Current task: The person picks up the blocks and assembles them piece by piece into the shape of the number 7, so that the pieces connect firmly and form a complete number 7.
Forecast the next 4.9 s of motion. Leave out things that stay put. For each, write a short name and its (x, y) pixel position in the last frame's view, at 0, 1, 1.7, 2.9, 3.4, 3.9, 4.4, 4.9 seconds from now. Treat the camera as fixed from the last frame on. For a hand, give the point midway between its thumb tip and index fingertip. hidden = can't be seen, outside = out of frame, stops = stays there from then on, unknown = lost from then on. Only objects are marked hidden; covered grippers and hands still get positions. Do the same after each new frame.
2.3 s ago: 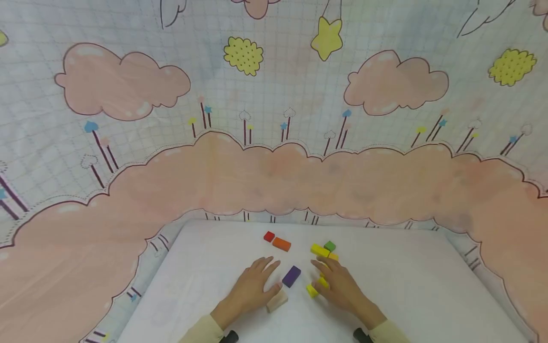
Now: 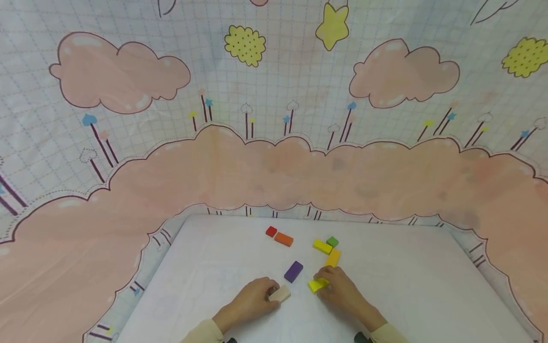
natural wood block: (280, 295) (288, 298) (288, 300) (294, 300) (296, 299) (299, 299) (300, 301) (299, 303)
left hand: (275, 297) (282, 299) (278, 301) (286, 303) (288, 303) (291, 302) stops

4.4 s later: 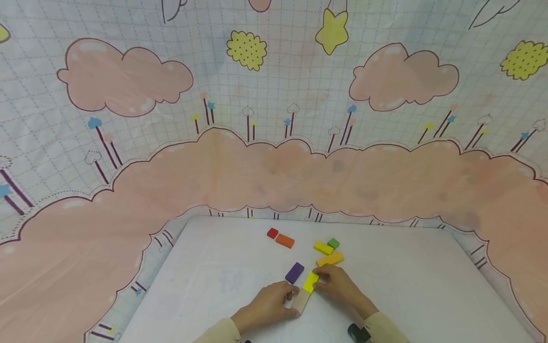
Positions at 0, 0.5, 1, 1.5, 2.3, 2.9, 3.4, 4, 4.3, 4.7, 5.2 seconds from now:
purple block: (295, 273) (295, 273) (295, 273) (295, 273) (295, 273) (295, 273) (295, 273) (294, 273) (296, 271) (300, 268) (305, 266)
right hand: (307, 279) (305, 281) (305, 282) (305, 282) (304, 281) (298, 267) (293, 266) (292, 266) (294, 265) (298, 263) (303, 260)

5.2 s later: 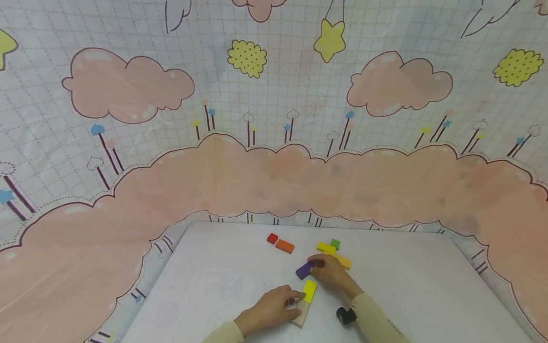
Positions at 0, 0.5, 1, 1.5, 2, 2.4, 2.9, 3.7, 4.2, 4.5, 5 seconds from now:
purple block: (305, 271) (306, 270) (310, 270) (313, 271) (315, 271) (315, 271) (316, 272) (316, 273) (316, 278) stops
right hand: (303, 265) (303, 265) (307, 264) (309, 265) (312, 267) (312, 267) (311, 268) (312, 269) stops

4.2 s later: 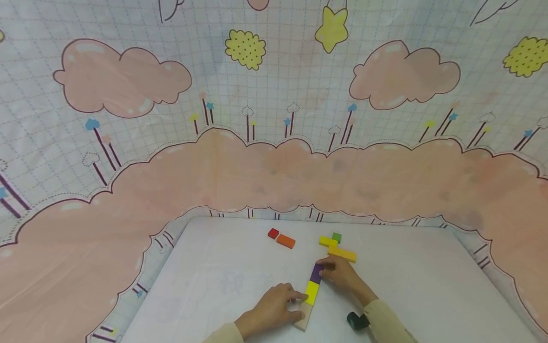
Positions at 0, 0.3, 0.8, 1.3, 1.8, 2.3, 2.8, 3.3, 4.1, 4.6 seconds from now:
left hand: (300, 308) (301, 309) (301, 306) (301, 292) (307, 284) stops
right hand: (312, 268) (312, 269) (312, 268) (312, 268) (312, 268) (312, 268) (312, 268) (313, 265) (335, 256) (346, 255)

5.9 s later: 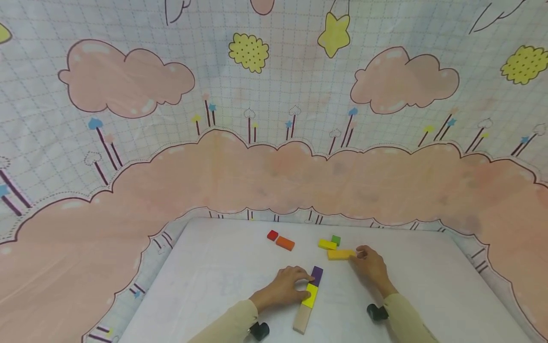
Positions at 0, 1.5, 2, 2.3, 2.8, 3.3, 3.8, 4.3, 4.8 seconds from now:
long amber block: (342, 254) (337, 254) (337, 253) (335, 253) (333, 253) (330, 253) (327, 253) (325, 255) (323, 256)
narrow yellow block: (327, 245) (327, 245) (327, 245) (325, 244) (323, 243) (321, 242) (319, 242) stops
right hand: (350, 255) (340, 253) (336, 254) (335, 253) (333, 251) (330, 252) (327, 253) (324, 253) (322, 255)

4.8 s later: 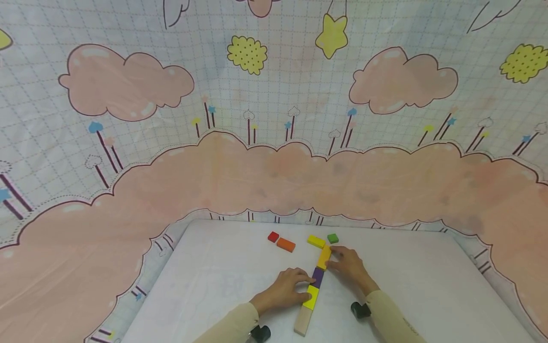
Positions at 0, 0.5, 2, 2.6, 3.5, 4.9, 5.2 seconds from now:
natural wood block: (303, 321) (303, 321) (303, 321) (303, 321) (303, 323) (305, 332) (306, 332)

